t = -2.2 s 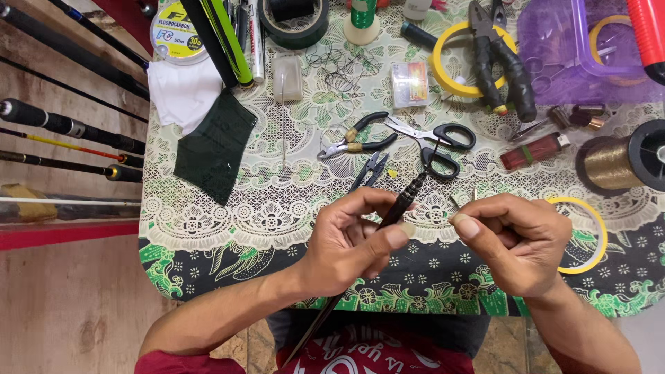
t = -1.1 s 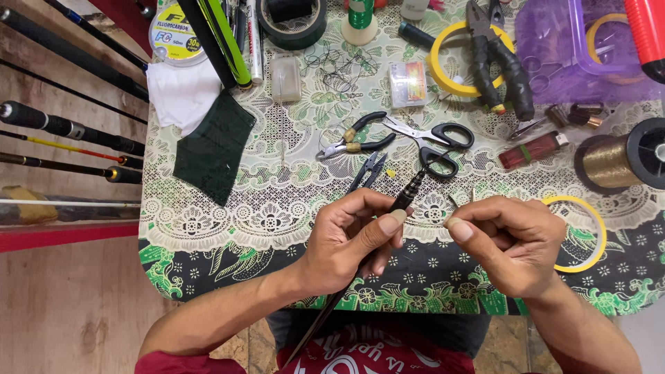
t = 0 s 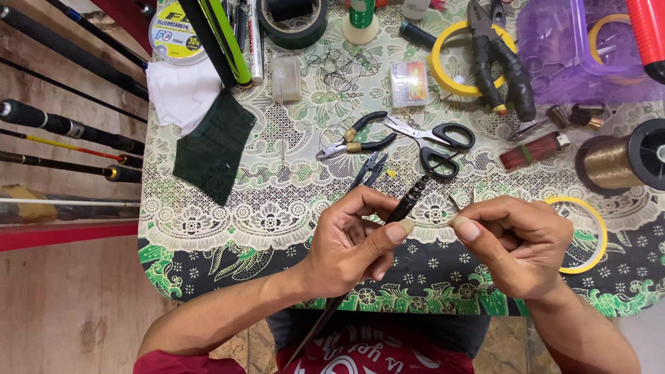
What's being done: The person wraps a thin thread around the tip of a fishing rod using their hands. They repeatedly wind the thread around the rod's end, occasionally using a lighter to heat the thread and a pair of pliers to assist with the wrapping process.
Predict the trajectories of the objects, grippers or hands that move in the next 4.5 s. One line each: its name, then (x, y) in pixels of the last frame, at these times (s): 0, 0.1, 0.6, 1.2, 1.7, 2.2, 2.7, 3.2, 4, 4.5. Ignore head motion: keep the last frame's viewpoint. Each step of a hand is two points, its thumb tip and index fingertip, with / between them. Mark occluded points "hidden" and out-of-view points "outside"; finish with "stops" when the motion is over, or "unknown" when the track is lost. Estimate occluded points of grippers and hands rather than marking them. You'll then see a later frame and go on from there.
left hand: (402, 230)/(397, 213) (402, 230)/(399, 214) (395, 228)/(401, 218) (401, 233)/(396, 217) (405, 240)/(396, 214) (402, 234)/(404, 214) (399, 231)/(400, 219) (401, 238)/(397, 213) (395, 226)/(402, 226) (405, 236)/(399, 220)

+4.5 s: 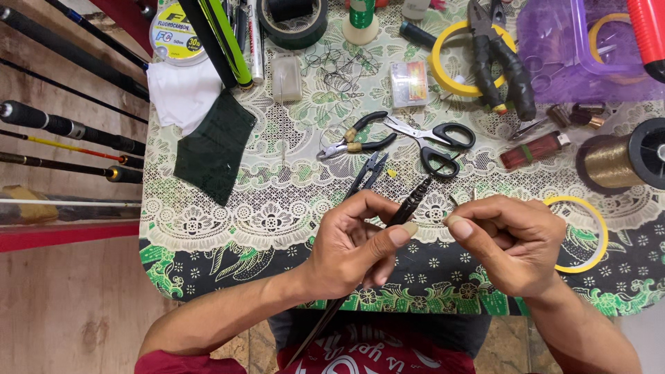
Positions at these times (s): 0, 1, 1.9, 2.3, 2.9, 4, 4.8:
black telescopic fishing rod: (384, 234) (384, 234) (372, 242) (362, 249) (353, 252) (353, 262) (390, 256)
metal nail clipper: (462, 202) (462, 202) (462, 202) (462, 202) (462, 202) (481, 165) (485, 200)
thin gold thread: (430, 213) (428, 213) (419, 218) (410, 216) hidden hidden hidden
left hand: (405, 235)/(399, 220) (412, 240)/(393, 219) (398, 225)/(415, 234) (398, 217)/(390, 254) (394, 220)/(396, 240) (401, 230)/(379, 256) (441, 202)/(424, 214)
right hand: (456, 221)/(452, 223) (450, 222)/(449, 225) (439, 225)/(439, 228) (423, 224)/(421, 226) (486, 190)/(497, 174) (486, 174)/(495, 159) (483, 246)/(547, 211)

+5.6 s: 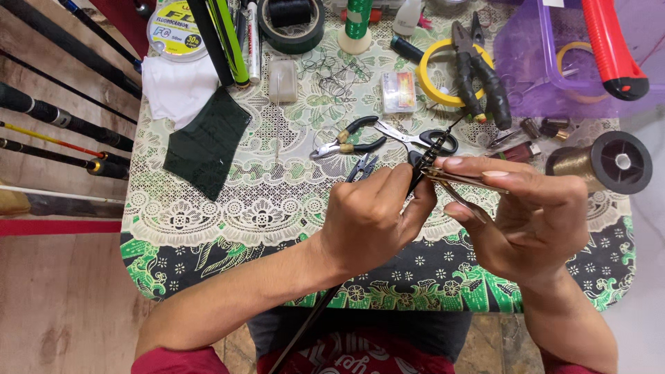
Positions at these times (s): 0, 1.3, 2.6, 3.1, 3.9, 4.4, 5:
black telescopic fishing rod: (380, 223) (356, 219) (351, 224) (355, 222) (361, 217) (372, 211) (376, 209)
metal nail clipper: (457, 185) hidden (457, 160) stops
thin gold thread: hidden hidden hidden hidden (412, 185) (421, 183) (425, 182)
left hand: (427, 179)/(406, 193) (402, 176)/(395, 196) (393, 178)/(386, 203) (395, 174)/(385, 204) (402, 183)/(378, 218) (411, 204)/(386, 183) (411, 197)/(383, 197)
right hand: (453, 213)/(503, 180) (451, 160)/(467, 155) (480, 315)/(450, 306) (562, 319)/(529, 341) (435, 192)/(422, 198) (445, 196)/(447, 205) (446, 195)/(448, 203)

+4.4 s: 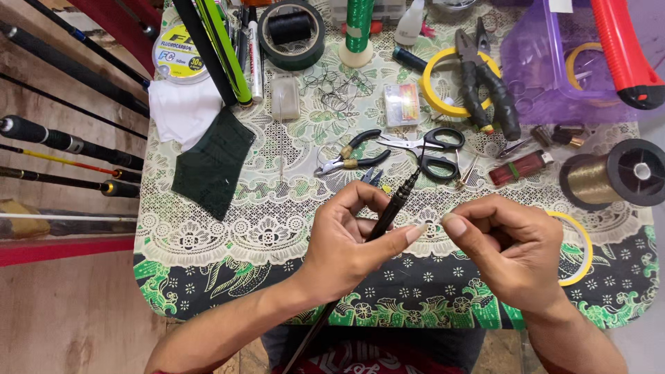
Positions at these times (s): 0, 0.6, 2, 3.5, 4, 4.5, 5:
left hand: (414, 232)/(388, 209) (413, 227)/(385, 226) (414, 232)/(395, 215) (415, 232)/(402, 201) (411, 227)/(402, 199) (406, 226)/(399, 201) (405, 221)/(393, 195)
right hand: (449, 221)/(452, 229) (451, 219)/(453, 227) (455, 220)/(460, 228) (454, 216)/(457, 226) (450, 214)/(454, 227) (469, 214)/(453, 203) (589, 197)/(590, 183)

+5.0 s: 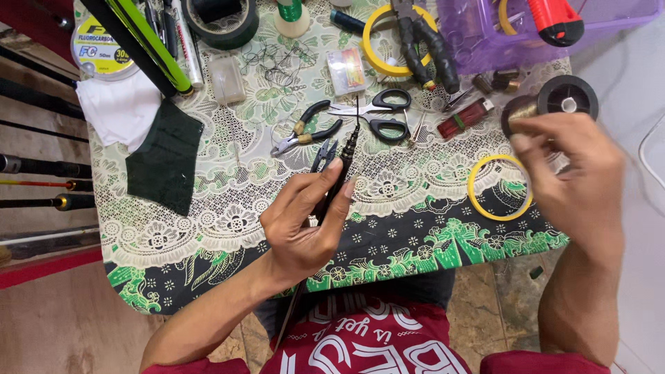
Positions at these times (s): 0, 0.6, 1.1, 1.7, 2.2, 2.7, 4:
right hand: (516, 137)/(516, 125) (453, 140)/(432, 128) (442, 156)/(437, 132) (438, 153)/(425, 131) (461, 150)/(448, 112) (448, 160)/(443, 139) (587, 6)/(578, 13)

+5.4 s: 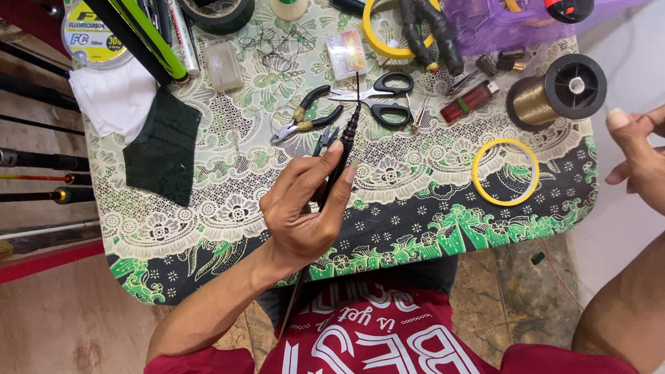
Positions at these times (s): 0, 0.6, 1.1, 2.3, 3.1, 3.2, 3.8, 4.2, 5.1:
thin gold thread: hidden hidden (564, 64) (389, 98) (356, 156) (354, 160) (346, 150) (355, 138) (338, 143)
left hand: (353, 171)/(334, 148) (352, 170)/(334, 147) (349, 168)/(333, 148) (345, 168)/(330, 144) (375, 191)/(330, 145) (382, 199)/(331, 143) (336, 167)/(329, 143) (343, 169)/(334, 146) (347, 177)/(341, 154)
right hand: (613, 114)/(634, 132) (563, 83)/(570, 72) (579, 68)/(586, 69) (397, 105)/(398, 102) (362, 167)/(360, 163) (364, 172)/(357, 165) (356, 160)/(360, 152) (366, 138)/(386, 122) (336, 106)/(370, 140)

